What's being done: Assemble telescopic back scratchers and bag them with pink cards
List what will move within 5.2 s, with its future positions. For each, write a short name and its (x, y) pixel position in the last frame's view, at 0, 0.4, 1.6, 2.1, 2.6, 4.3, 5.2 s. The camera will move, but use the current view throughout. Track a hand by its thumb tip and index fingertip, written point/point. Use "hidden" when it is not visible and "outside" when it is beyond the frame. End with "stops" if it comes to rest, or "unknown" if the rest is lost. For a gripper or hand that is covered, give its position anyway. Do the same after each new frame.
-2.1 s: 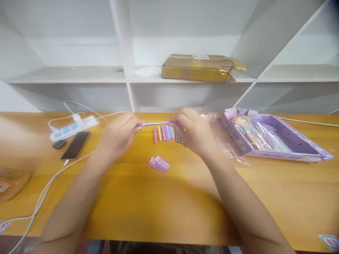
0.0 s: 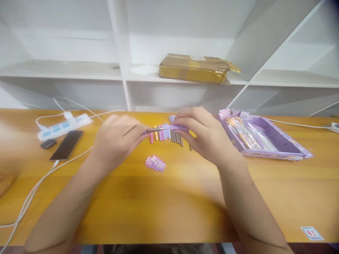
purple telescopic back scratcher: (156, 129) (155, 128) (178, 91) (174, 93) (169, 94) (163, 98) (136, 126)
left hand: (146, 134)/(147, 131) (143, 131)/(146, 129) (74, 96)/(70, 91) unknown

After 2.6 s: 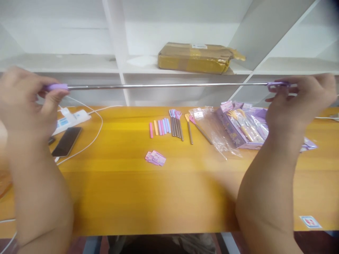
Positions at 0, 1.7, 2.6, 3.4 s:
purple telescopic back scratcher: (167, 85) (160, 90) (132, 119) (143, 121)
left hand: (66, 92)/(60, 85) (99, 106)/(104, 95) (117, 120)/(125, 114) (131, 121)/(142, 118)
right hand: (281, 90)/(275, 80) (234, 92)/(226, 92) (180, 125)/(173, 126) (191, 121)/(183, 122)

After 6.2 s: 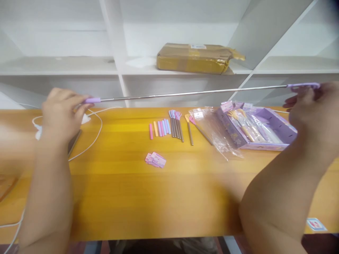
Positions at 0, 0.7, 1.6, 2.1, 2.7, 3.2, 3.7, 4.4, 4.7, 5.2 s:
purple telescopic back scratcher: (191, 93) (184, 99) (152, 124) (168, 131) (170, 134) (205, 134) (186, 141) (180, 145) (180, 144) (182, 144)
clear plastic bag: hidden hidden (211, 130) (214, 131) (155, 143) (158, 138) (131, 128) (96, 119) (102, 118) (106, 119)
left hand: (92, 102)/(91, 99) (109, 110)/(110, 107) (139, 131)/(142, 129) (169, 152)/(175, 147) (176, 160)/(179, 153) (172, 151)/(178, 149) (165, 142)/(163, 133) (157, 131)/(154, 139) (157, 130)/(154, 136) (159, 132)/(156, 138)
right hand: (301, 89)/(286, 95) (256, 103)/(248, 102) (218, 134)/(220, 134) (227, 131)/(232, 132) (192, 151)/(180, 150) (206, 131)/(197, 138) (176, 151)/(176, 150) (184, 147)/(181, 155) (185, 146)/(182, 154) (189, 145)/(186, 152)

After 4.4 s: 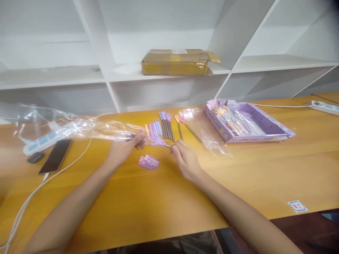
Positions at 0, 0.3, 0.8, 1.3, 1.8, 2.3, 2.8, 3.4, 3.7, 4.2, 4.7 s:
purple telescopic back scratcher: (168, 146) (168, 145) (171, 145) (169, 145) (169, 145) (167, 148) (164, 148) (161, 151) (158, 146) (156, 144) (152, 146)
clear plastic bag: (82, 128) (88, 127) (92, 128) (97, 129) (96, 129) (92, 130) (96, 131) (117, 136) (110, 129) (120, 126) (127, 133)
left hand: (144, 134)/(143, 143) (144, 134)/(143, 140) (146, 135)/(145, 141) (142, 133)/(143, 139) (144, 136)/(144, 142) (149, 139)/(149, 143) (153, 147)/(152, 149) (159, 152)/(155, 155) (152, 142)/(149, 149) (152, 141)/(153, 149) (148, 140)/(158, 146)
right hand: (173, 147)/(171, 155) (173, 146)/(172, 154) (176, 145)/(175, 152) (174, 146)/(173, 153) (174, 146)/(172, 153) (171, 148)/(170, 154) (169, 150)/(168, 155) (166, 153)/(171, 150) (168, 150)/(169, 150) (169, 155)/(172, 152) (165, 160)/(168, 160)

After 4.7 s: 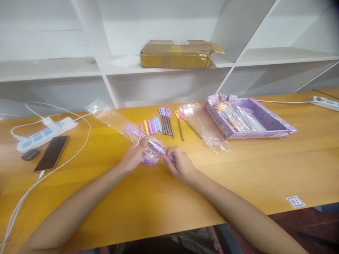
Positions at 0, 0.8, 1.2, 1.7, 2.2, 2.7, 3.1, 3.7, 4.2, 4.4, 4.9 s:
purple telescopic back scratcher: (151, 143) (143, 135) (143, 133) (143, 134) (151, 144) (152, 147) (150, 145) (149, 141) (149, 138) (149, 137) (148, 141)
clear plastic bag: (124, 129) (134, 126) (137, 129) (140, 135) (148, 144) (150, 147) (148, 142) (145, 137) (144, 131) (143, 131) (144, 134)
left hand: (148, 136)/(157, 143) (151, 139)/(157, 147) (157, 144)/(160, 151) (155, 141)/(157, 149) (163, 156)/(164, 159) (165, 159)/(163, 154) (162, 153)/(160, 151) (162, 151)/(164, 147) (165, 164)/(164, 139) (164, 163)/(166, 143) (165, 166)/(170, 155)
right hand: (165, 157)/(168, 157) (161, 162)/(163, 151) (160, 162)/(163, 150) (162, 161)/(167, 159) (164, 172)/(167, 170) (162, 175)/(166, 171) (160, 178)/(164, 169) (160, 166)/(164, 165) (161, 157)/(166, 160) (160, 157)/(166, 159) (161, 160)/(163, 168)

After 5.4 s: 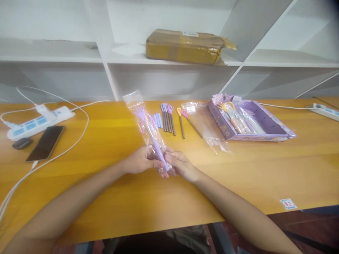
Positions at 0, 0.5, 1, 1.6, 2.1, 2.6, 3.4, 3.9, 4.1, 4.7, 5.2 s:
purple telescopic back scratcher: (153, 139) (135, 162) (139, 176) (144, 195) (144, 204) (131, 212) (137, 225) (140, 225) stops
clear plastic bag: (149, 133) (131, 155) (137, 171) (144, 192) (143, 200) (131, 207) (138, 215) (140, 217) stops
pink card: hidden hidden (149, 155) (153, 154) (146, 172) (137, 190) (145, 161) (146, 160) (145, 162) (144, 163) (144, 166)
left hand: (165, 165)/(173, 155) (134, 152)/(140, 148) unknown
right hand: (166, 155)/(163, 170) (148, 189)/(151, 191) (152, 161)/(155, 156) (156, 157)/(163, 156) (148, 174)/(158, 178) (141, 197)/(151, 195) (152, 165)/(149, 165) (152, 164)/(150, 155) (152, 165)/(149, 157) (152, 165)/(148, 159) (151, 166)/(149, 161)

